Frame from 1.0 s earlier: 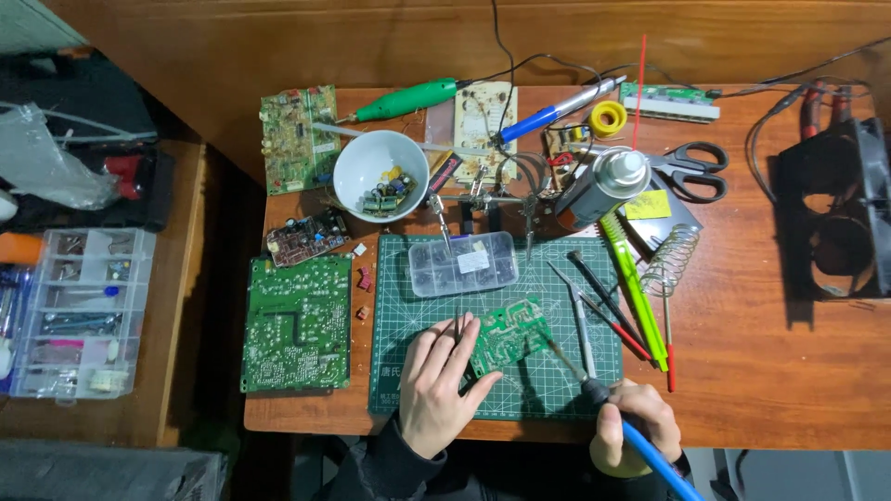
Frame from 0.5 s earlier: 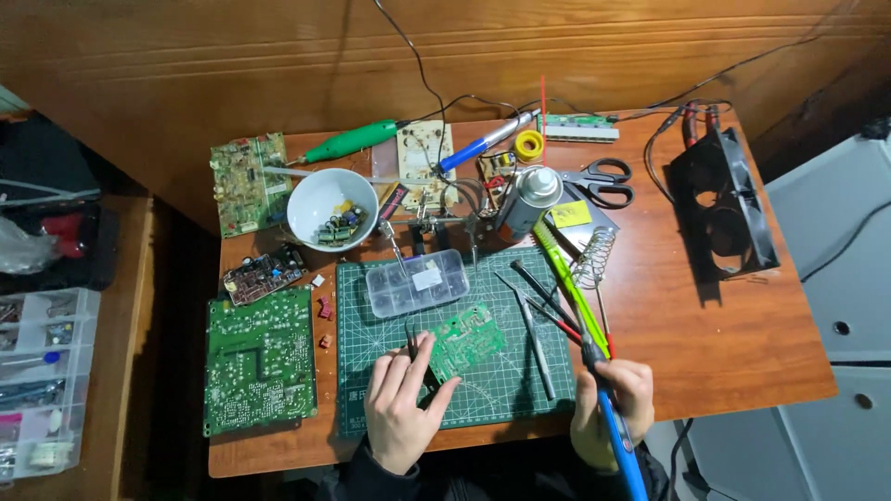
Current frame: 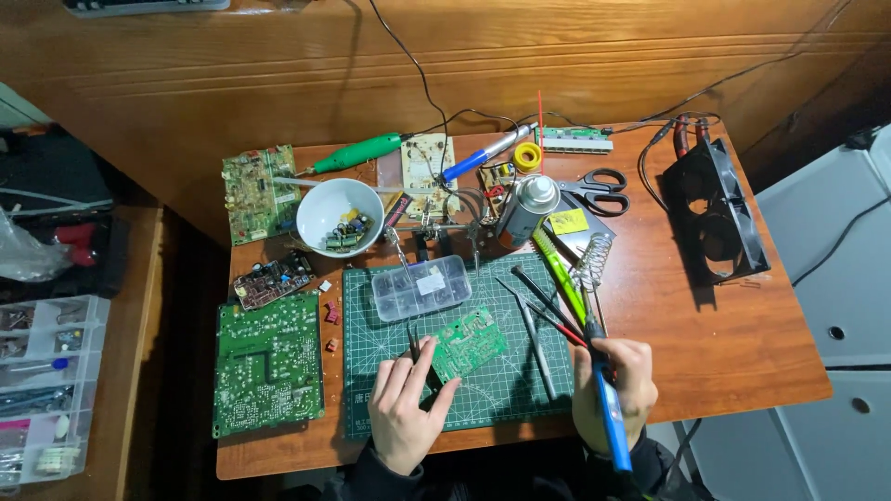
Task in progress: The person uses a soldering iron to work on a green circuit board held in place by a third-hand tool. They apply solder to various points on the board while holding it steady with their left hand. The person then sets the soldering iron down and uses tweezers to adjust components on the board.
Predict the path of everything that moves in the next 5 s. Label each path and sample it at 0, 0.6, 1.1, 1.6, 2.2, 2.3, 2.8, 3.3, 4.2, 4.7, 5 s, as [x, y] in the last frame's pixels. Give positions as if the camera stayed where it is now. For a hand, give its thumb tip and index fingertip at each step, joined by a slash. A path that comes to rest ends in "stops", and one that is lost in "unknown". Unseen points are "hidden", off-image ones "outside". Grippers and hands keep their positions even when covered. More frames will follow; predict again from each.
blue soldering iron: [601, 373] [618, 323] stops
black tweezers: [422, 362] [429, 360] [427, 359] [423, 355] [408, 362] [406, 363] [393, 369] stops
silver craft knife: [535, 341] [535, 341] [535, 341] [535, 341] [533, 337] [537, 341] [542, 378] [545, 399] [529, 427] stops
small grey metal strip: hidden hidden hidden hidden hidden [394, 377] [409, 390] [422, 404] [462, 392] [483, 386] [485, 384]
left hand: [455, 377]/[430, 341] [464, 376]/[437, 339] [473, 381]/[439, 337] [456, 367]/[430, 332] [409, 376]/[383, 390] [412, 379]/[387, 391] [410, 382]/[406, 388] [421, 403]/[417, 407] [487, 389]/[480, 397] [484, 384]/[475, 403] [480, 386]/[478, 402]
right hand: [580, 349]/[601, 343] [603, 304]/[613, 292] [581, 351]/[602, 343] [538, 356]/[551, 346] [546, 352]/[557, 358] [545, 354]/[555, 360] [537, 376]/[539, 353] [522, 411]/[544, 414] [508, 423]/[520, 430] [512, 420]/[529, 435] [518, 419]/[538, 440]

